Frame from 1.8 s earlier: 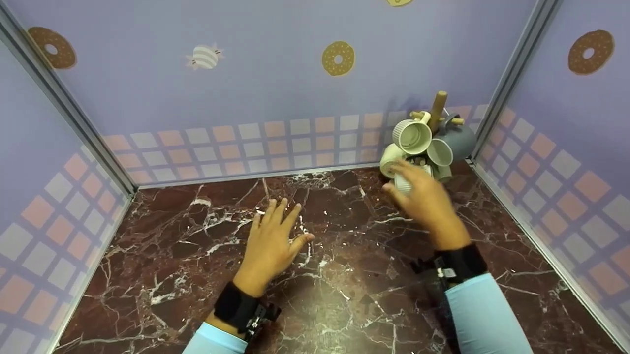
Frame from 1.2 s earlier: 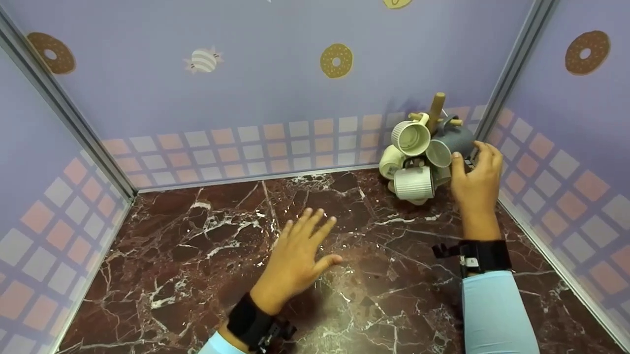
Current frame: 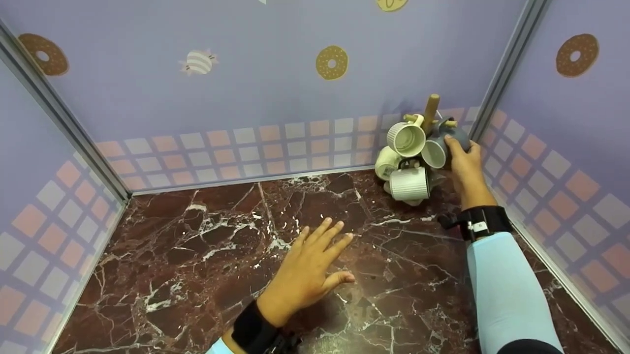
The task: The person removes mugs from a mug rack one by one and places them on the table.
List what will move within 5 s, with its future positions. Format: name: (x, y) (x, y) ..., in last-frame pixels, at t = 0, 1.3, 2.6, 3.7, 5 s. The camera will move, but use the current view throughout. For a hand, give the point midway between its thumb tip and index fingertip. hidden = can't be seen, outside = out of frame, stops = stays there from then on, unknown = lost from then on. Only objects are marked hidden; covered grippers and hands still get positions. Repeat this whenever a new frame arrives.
dark gray mug: (445, 147) (407, 163) (321, 221) (302, 223) (163, 212)
left hand: (350, 251) (324, 231) (299, 213) (285, 227) (150, 218)
right hand: (450, 134) (414, 147) (314, 201) (312, 201) (273, 257)

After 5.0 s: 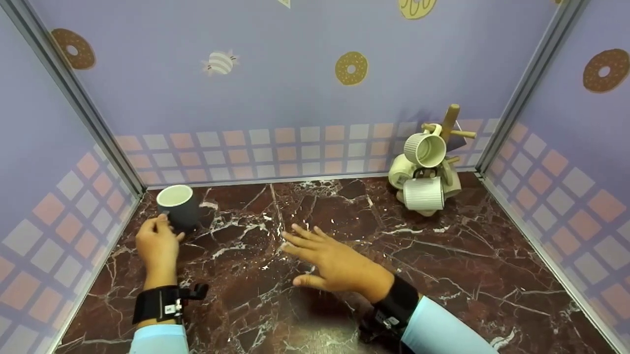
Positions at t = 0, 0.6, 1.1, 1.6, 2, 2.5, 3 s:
dark gray mug: (178, 208) (166, 222) (156, 219) stops
left hand: (164, 214) (148, 230) (142, 229) (136, 225) (152, 203) (208, 185) (266, 193)
right hand: (284, 259) (279, 272) (278, 277) (279, 275) (293, 250) (317, 221) (347, 191)

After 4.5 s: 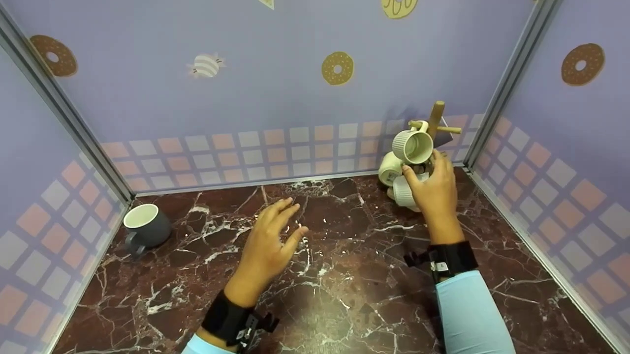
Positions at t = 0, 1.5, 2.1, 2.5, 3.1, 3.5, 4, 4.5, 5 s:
purple mug: (443, 137) (443, 137) (443, 137) (443, 137) (443, 137) (441, 147) (442, 152) (438, 158) (439, 157)
left hand: (299, 213) (327, 231) (334, 236) unknown
right hand: (415, 155) (436, 111) (431, 101) (430, 103) (431, 109) (427, 107) (422, 109) stops

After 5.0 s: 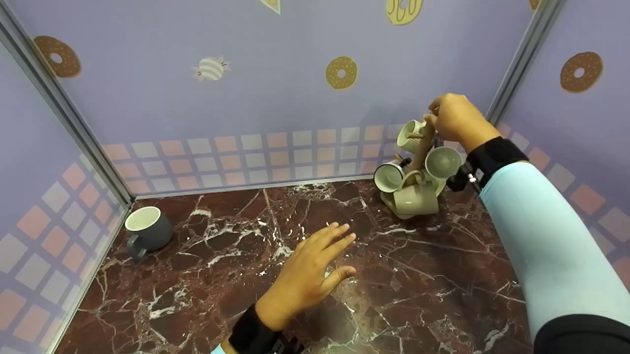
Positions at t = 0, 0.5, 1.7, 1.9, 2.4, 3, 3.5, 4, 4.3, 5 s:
purple mug: (443, 161) (443, 161) (421, 162) (421, 162) (418, 160) (419, 162) (419, 162) (418, 160) stops
right hand: (425, 112) (425, 115) (426, 114) (426, 115) (426, 113) (442, 117) (440, 148) (422, 156) stops

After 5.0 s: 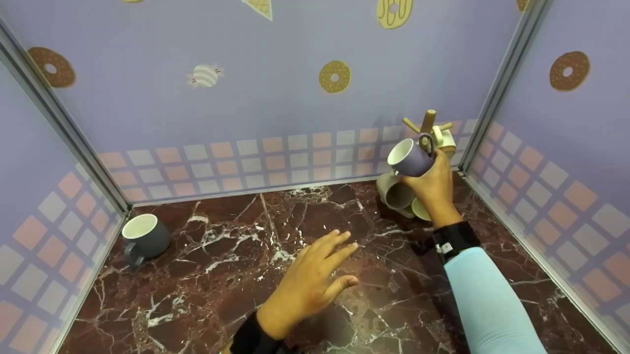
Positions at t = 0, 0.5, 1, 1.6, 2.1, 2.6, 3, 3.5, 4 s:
purple mug: (411, 158) (409, 158) (389, 163) (345, 177) (317, 210) (299, 236) (299, 233) (308, 220) (290, 211)
left hand: (354, 259) (352, 258) (333, 239) (299, 218) (277, 205) (277, 204) (276, 215) (280, 232) (267, 221)
right hand: (413, 159) (411, 158) (388, 165) (343, 180) (316, 211) (304, 238) (308, 228) (311, 201) (309, 207)

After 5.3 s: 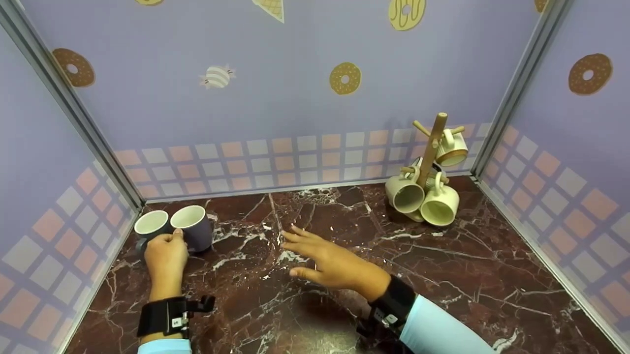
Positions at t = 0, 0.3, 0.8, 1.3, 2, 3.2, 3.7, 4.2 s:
left hand: (179, 233) (183, 235) (183, 235) (183, 233) (168, 224) (218, 205) (278, 201) (304, 218)
right hand: (282, 255) (280, 260) (275, 273) (274, 284) unknown

